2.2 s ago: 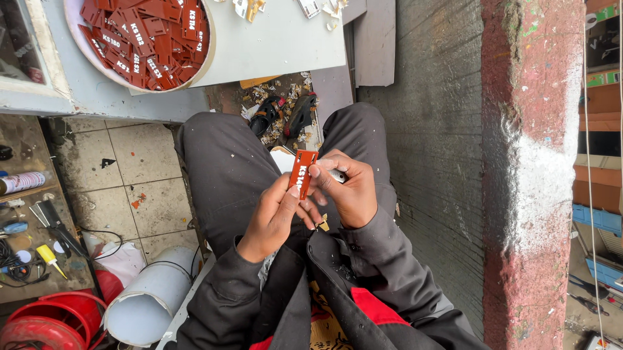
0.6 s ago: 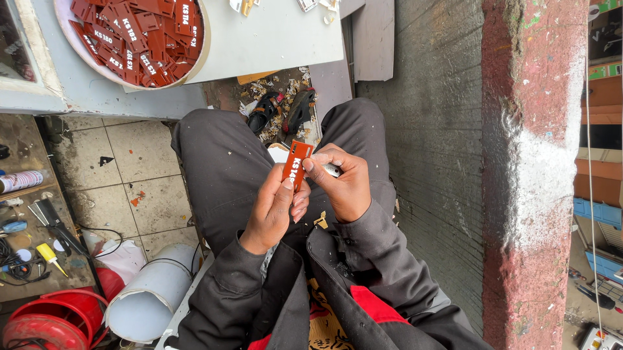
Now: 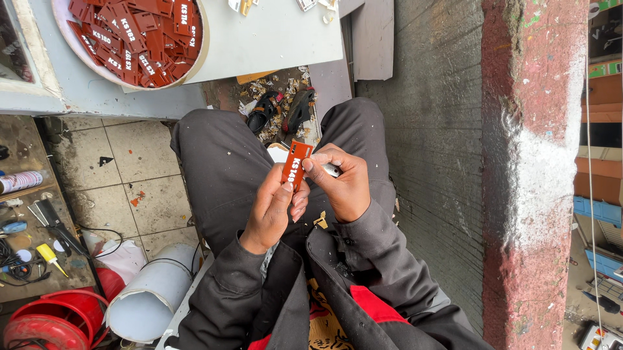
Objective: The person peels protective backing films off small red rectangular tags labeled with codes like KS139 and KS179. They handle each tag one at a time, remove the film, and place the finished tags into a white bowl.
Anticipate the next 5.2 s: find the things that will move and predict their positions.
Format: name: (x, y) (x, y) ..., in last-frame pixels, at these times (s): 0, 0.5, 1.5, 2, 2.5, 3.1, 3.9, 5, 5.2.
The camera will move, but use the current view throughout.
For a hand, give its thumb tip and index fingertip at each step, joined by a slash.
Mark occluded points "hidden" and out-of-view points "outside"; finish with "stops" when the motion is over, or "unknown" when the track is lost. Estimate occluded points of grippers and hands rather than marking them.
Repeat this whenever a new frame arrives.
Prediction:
red tag KS149: (296, 165) (293, 166) (275, 142) (157, 33) (127, 7) stops
red tag KS178: (306, 3) (306, 3) (306, 3) (306, 3) outside (300, 7) (293, 193) (293, 203) (293, 204)
crumpled white backing film: (331, 170) (329, 169) (310, 146) hidden hidden hidden hidden hidden hidden
left hand: (290, 180)/(304, 182) (288, 177)/(305, 177) (250, 151)/(268, 154) (254, 143)/(262, 156) (260, 134)/(275, 134) (264, 131)/(272, 125) (294, 196)/(302, 181) (294, 209)/(305, 189) (294, 209)/(305, 189)
right hand: (303, 159)/(304, 168) (301, 159)/(303, 165) (285, 134)/(290, 143) (181, 40)/(185, 45) outside (294, 24)/(309, 7) (317, 185)/(316, 175) (313, 191)/(309, 186) (312, 191)/(308, 186)

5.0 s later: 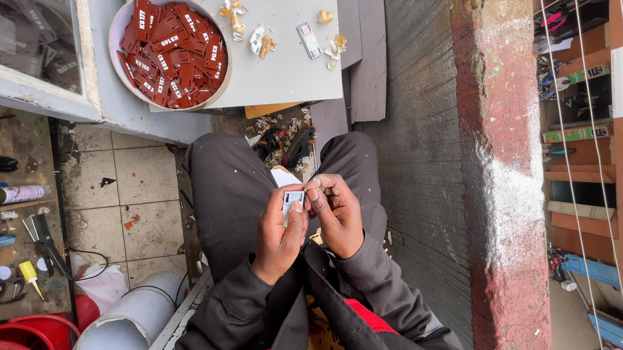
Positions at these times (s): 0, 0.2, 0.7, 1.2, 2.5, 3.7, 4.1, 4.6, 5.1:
red tag KS178: (293, 205) (293, 205) (291, 202) (289, 199) stops
left hand: (295, 205)/(305, 190) (295, 205)/(306, 190) (292, 200)/(303, 186) (289, 197)/(299, 183) (287, 195)/(298, 182) (286, 191)/(296, 179) (288, 190)/(296, 178) (290, 193)/(297, 180) (292, 194)/(300, 177)

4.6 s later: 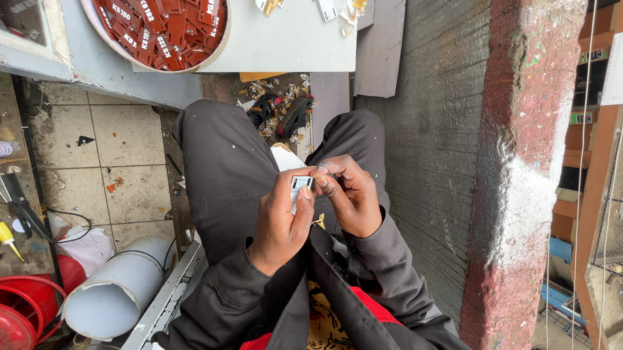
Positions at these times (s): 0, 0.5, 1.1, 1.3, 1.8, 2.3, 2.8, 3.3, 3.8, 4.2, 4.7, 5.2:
red tag KS178: (301, 190) (303, 191) (306, 189) (307, 188) (309, 189) (313, 187) (317, 187) (301, 180) (295, 177) (299, 177) (288, 172) (283, 167)
left hand: (303, 187)/(311, 171) (306, 189)/(315, 168) (309, 188)/(316, 168) (311, 188)/(317, 168) (311, 201)/(322, 165) (318, 210)/(320, 167) (323, 214)/(325, 169) (298, 198)/(313, 158) (279, 159)/(308, 160) (288, 165)/(312, 164) (274, 156)/(304, 160) (269, 156)/(297, 157)
right hand: (319, 177)/(317, 175) (323, 176)/(319, 177) (315, 177)/(322, 177) (316, 177)/(322, 181) (320, 175)/(325, 177) (321, 177)/(324, 178) (322, 175)/(327, 179) (313, 171)/(320, 170) (306, 178)/(310, 178) (306, 170)/(317, 166) (307, 193)/(311, 190) (314, 196)/(317, 195)

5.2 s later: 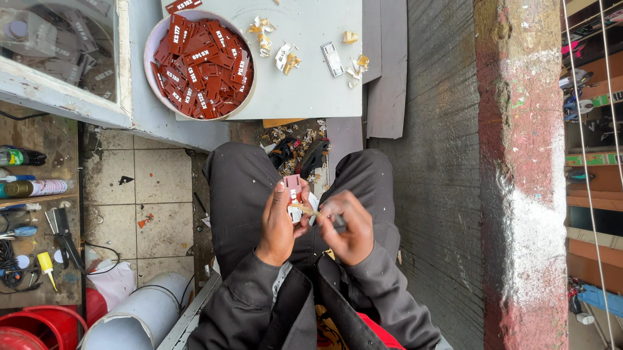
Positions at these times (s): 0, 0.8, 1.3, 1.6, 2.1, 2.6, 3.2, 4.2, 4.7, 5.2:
red tag KS178: (293, 195) (283, 196) (289, 195) (286, 191) (290, 187) (287, 187) (288, 187) (285, 186) (285, 188) (176, 70)
white and tan backing film: (305, 208) (331, 202) (318, 208) (343, 193) (359, 199) stops
left hand: (280, 185)/(305, 187) (267, 180)/(292, 178) (275, 181)/(295, 173) (271, 180)/(294, 170) (299, 198)/(303, 168) (296, 197)/(299, 168) (294, 198)/(300, 169) (289, 188)/(303, 185) (290, 191)/(300, 176) (219, 119)/(229, 112)
right hand: (317, 218)/(320, 217) (351, 194)/(351, 199) (312, 208)/(321, 205) (338, 192)/(342, 182) (351, 189)/(349, 180) (352, 188)/(349, 180) (352, 189)/(349, 182) (343, 187)/(353, 203) stops

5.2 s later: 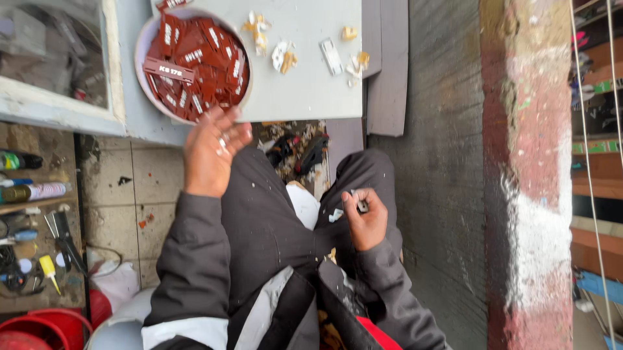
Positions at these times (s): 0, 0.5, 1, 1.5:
red tag KS178: (169, 71) (161, 60) stops
white and tan backing film: (361, 206) (355, 187) (355, 73) (357, 73)
left hand: (215, 124)/(226, 116) (284, 166)/(267, 142) (269, 150)/(278, 152) (174, 85)/(153, 55)
right hand: (345, 194)/(353, 208) (343, 175)/(342, 176) (332, 96)/(347, 84) (334, 91)/(348, 74)

